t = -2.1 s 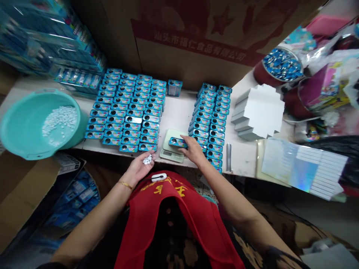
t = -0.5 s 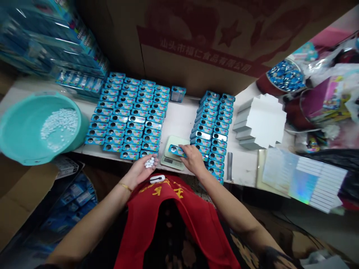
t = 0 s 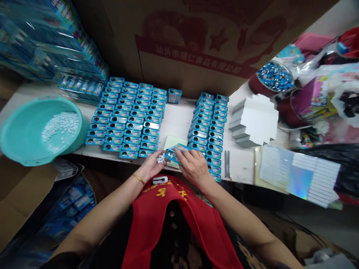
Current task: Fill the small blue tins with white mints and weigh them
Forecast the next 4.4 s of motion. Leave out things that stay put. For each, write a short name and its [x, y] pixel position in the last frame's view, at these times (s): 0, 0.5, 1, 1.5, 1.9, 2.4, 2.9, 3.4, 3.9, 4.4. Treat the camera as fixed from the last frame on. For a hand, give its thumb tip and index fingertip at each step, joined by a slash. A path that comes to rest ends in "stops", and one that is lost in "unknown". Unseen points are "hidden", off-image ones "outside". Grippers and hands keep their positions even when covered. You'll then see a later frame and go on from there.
small blue tin: [175, 153] [175, 153] [179, 147] [170, 101] stops
small blue tin: hidden hidden hidden [190, 151] [195, 152] [192, 156] [177, 150] stops
handful of white mints: [161, 158] [161, 158] [159, 156] [132, 168] [142, 161] [145, 169] [139, 172] [136, 169] [138, 169] [151, 168]
left hand: [162, 149]/[164, 151] [164, 150]/[166, 151] [161, 148]/[164, 150] [134, 161]/[136, 159] [145, 156]/[146, 154] [147, 162]/[150, 161] [141, 165]/[143, 164] [136, 162]/[138, 161] [138, 162]/[141, 161] [152, 160]/[155, 160]
right hand: [180, 160]/[175, 149] [181, 161]/[175, 151] [181, 152]/[180, 142] [175, 104]/[173, 95] [195, 154]/[195, 149] [196, 161]/[193, 159] [181, 153]/[179, 146] [190, 151]/[187, 147] [187, 149]/[185, 147] [180, 152]/[178, 150]

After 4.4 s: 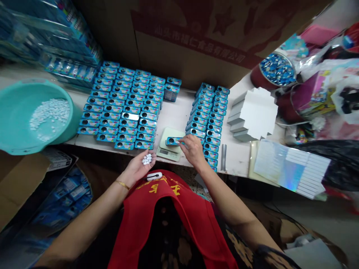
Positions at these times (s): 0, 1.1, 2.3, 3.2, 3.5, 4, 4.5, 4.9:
small blue tin: [174, 141] [173, 143] [169, 144] [170, 95] stops
small blue tin: [193, 139] [193, 139] [193, 139] [193, 139] [193, 139] [194, 140] [191, 142] [173, 142]
handful of white mints: [147, 159] [142, 160] [154, 149] [124, 162] [128, 160] [126, 166] [131, 163] [140, 165]
left hand: [149, 151]/[152, 151] [144, 153]/[146, 152] [157, 141]/[159, 142] [124, 153]/[127, 154] [129, 151]/[132, 152] [127, 158]/[129, 157] [133, 156]/[135, 155] [143, 158]/[145, 155]
right hand: [178, 143]/[176, 141] [178, 147]/[176, 139] [176, 151]/[174, 140] [189, 136]/[189, 134] unknown

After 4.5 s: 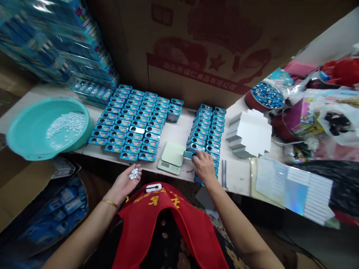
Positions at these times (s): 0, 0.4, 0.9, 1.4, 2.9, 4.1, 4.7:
small blue tin: [191, 155] [174, 155] [177, 153] stops
handful of white mints: [134, 173] [143, 175] [146, 188] [159, 170] [149, 182] [154, 173] [153, 182]
left hand: [136, 166]/[139, 165] [146, 169]/[149, 166] [151, 185]/[154, 179] [164, 168]/[168, 161] [154, 173]/[158, 172] [157, 165]/[162, 163] [157, 173]/[160, 173]
right hand: [193, 159]/[191, 158] [170, 162]/[168, 157] [152, 186]/[150, 183] [166, 167]/[162, 166] [156, 185]/[153, 183] [169, 164]/[164, 160] [158, 186]/[155, 183]

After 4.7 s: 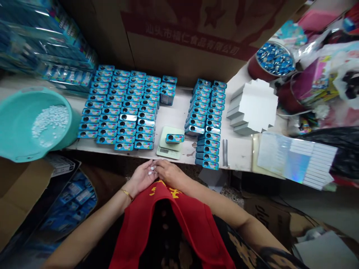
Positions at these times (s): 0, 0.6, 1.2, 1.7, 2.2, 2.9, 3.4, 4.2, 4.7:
small blue tin: [174, 138] [174, 138] [174, 138] [175, 138] [174, 137] [172, 137] [166, 98] stops
small blue tin: [195, 129] [195, 129] [195, 129] [195, 129] [195, 129] [195, 129] [188, 132] [177, 138] [174, 138]
handful of white mints: [151, 170] [158, 161] [141, 161] [132, 161] [152, 156] [141, 155] [125, 162] [137, 164] hidden
left hand: [155, 160]/[157, 161] [161, 154]/[162, 154] [143, 157]/[147, 152] [133, 158]/[135, 150] [152, 155]/[156, 145] [144, 153]/[146, 143] [126, 159]/[126, 149] [139, 159]/[142, 154] [146, 154]/[152, 156]
right hand: [157, 173]/[154, 171] [165, 160]/[161, 160] [186, 142]/[182, 140] [179, 144]/[179, 130] [157, 157]/[154, 154] [176, 141]/[174, 132] [178, 105]/[174, 101] [184, 141]/[181, 140] [149, 168]/[144, 163]

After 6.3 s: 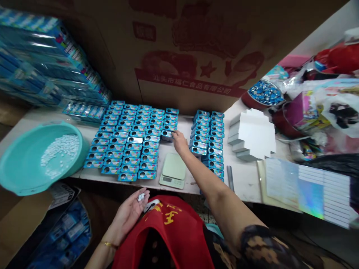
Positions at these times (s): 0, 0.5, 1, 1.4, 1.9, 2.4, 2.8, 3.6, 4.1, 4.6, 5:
small blue tin: [198, 150] [196, 152] [179, 170] [180, 170] [180, 170] [180, 168] [169, 177] [178, 165] stops
handful of white mints: [141, 197] [146, 193] [149, 197] [150, 196] [151, 194] [152, 192] [160, 179] [151, 185] [146, 193] [145, 195] [155, 189]
left hand: [140, 194]/[143, 187] [145, 190]/[147, 186] [150, 196]/[153, 189] [155, 207]/[157, 198] [158, 206]/[160, 200] [151, 190]/[154, 186] [158, 171]/[160, 171] [152, 181]/[154, 176] [146, 192]/[147, 183] [145, 191]/[146, 187] [157, 186]/[158, 183]
right hand: [175, 139]/[173, 134] [198, 155]/[196, 154] [171, 180]/[168, 176] [152, 208]/[152, 208] [155, 206]/[153, 204] [184, 172]/[185, 162] [179, 182]/[172, 172] [179, 169]/[181, 161] [201, 169]/[199, 166] [185, 172]/[187, 160] [181, 172]/[183, 160]

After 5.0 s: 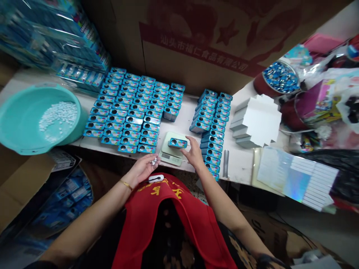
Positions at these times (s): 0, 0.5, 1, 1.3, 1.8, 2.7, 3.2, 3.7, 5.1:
small blue tin: [178, 143] [170, 152] [172, 154] [173, 151] [179, 146] [178, 146] [177, 144] [167, 118] [171, 118]
small blue tin: [200, 126] [200, 126] [200, 126] [200, 126] [200, 126] [200, 126] [200, 126] [200, 126] [187, 153]
handful of white mints: [154, 161] [158, 155] [159, 155] [159, 155] [147, 161] [140, 165] [135, 165] [130, 168] [156, 166]
left hand: [156, 158]/[157, 155] [157, 147]/[158, 148] [158, 148]/[160, 148] [158, 148]/[160, 148] [148, 156]/[149, 154] [140, 159]/[144, 159] [135, 163]/[139, 158] [131, 165]/[133, 160] [160, 161]/[161, 157]
right hand: [181, 149]/[184, 138] [177, 158]/[172, 148] [180, 159]/[176, 148] [180, 159]/[174, 150] [181, 152]/[184, 141] [184, 152]/[189, 140] [179, 150]/[178, 140] [172, 123]/[170, 116] [186, 156]/[184, 153]

